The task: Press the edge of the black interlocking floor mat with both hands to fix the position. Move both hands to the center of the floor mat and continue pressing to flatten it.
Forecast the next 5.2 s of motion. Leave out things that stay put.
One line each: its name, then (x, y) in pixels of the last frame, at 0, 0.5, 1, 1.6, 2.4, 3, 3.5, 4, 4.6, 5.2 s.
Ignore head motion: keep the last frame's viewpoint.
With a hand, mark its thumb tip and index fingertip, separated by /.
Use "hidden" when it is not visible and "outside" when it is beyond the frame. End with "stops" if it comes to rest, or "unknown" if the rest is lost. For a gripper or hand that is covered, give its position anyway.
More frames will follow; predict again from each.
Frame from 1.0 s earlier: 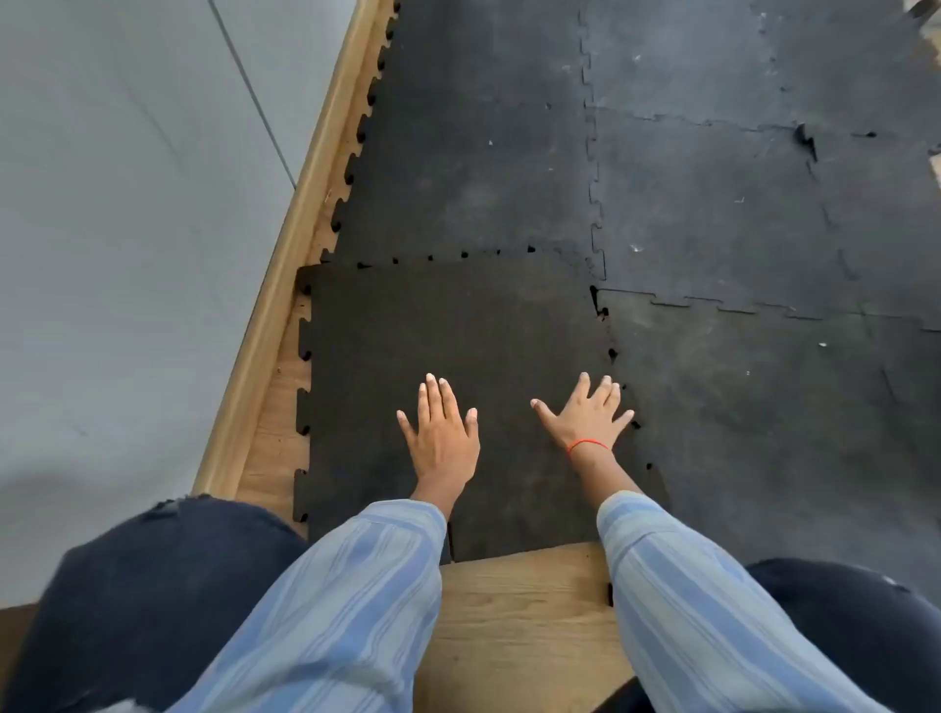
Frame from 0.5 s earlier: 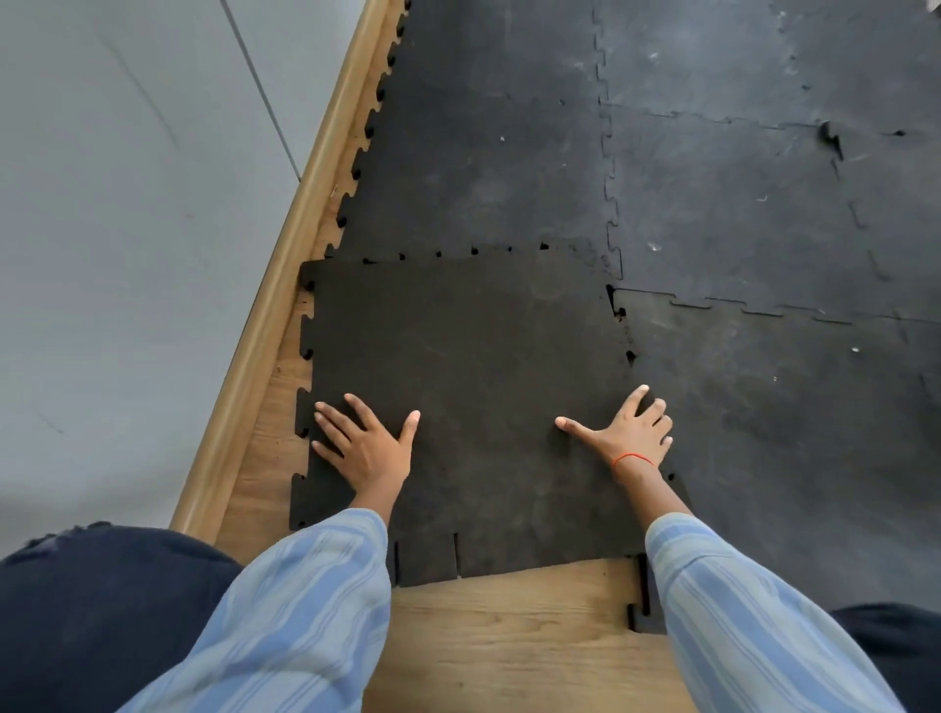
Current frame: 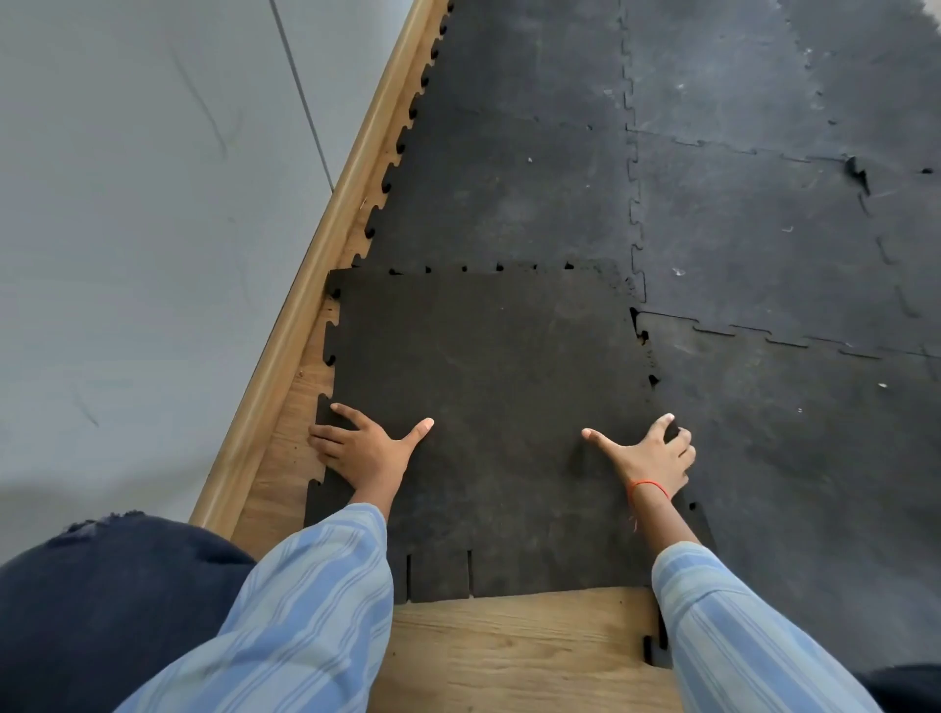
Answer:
black interlocking floor mat tile: (493, 419) (492, 433) (485, 446) (481, 441) (475, 438) stops
left hand: (431, 419)/(334, 405) (419, 428)/(327, 399) (413, 438)/(322, 407) (412, 427)/(319, 401) (407, 425)/(315, 399) (438, 435)/(382, 413) (514, 466)/(472, 428) (537, 485)/(497, 442) (525, 395)/(509, 351) (539, 376)/(513, 317)
right hand: (587, 426)/(671, 416) (589, 454)/(670, 472) (588, 451)/(665, 492) (603, 434)/(653, 472) (585, 461)/(652, 479) (576, 489)/(653, 489) (605, 546)/(658, 542) (610, 493)/(656, 483) (603, 419)/(644, 404) (598, 361)/(630, 338)

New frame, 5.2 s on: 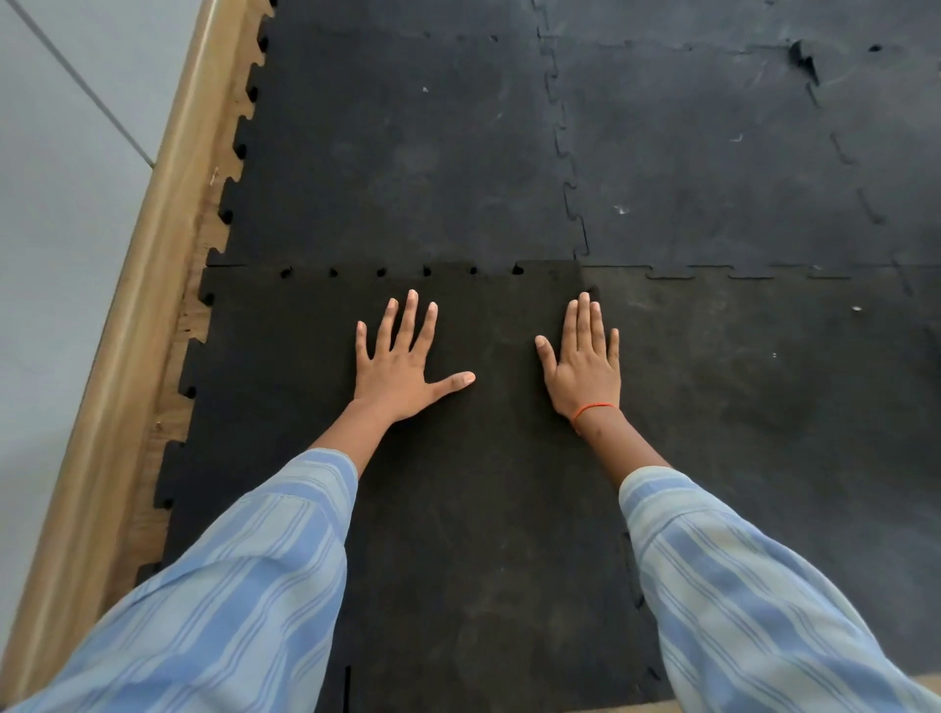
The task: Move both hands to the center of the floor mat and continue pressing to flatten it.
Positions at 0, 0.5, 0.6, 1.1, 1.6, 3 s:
left hand: (472, 373)/(430, 302) (476, 380)/(437, 280) (476, 381)/(439, 275) (476, 381)/(441, 270) (398, 379)/(351, 281) (383, 391)/(329, 360)
right hand: (542, 339)/(577, 303) (509, 310)/(544, 263) (509, 310)/(543, 265) (505, 301)/(539, 264) (425, 327)/(453, 272) (544, 413)/(595, 385)

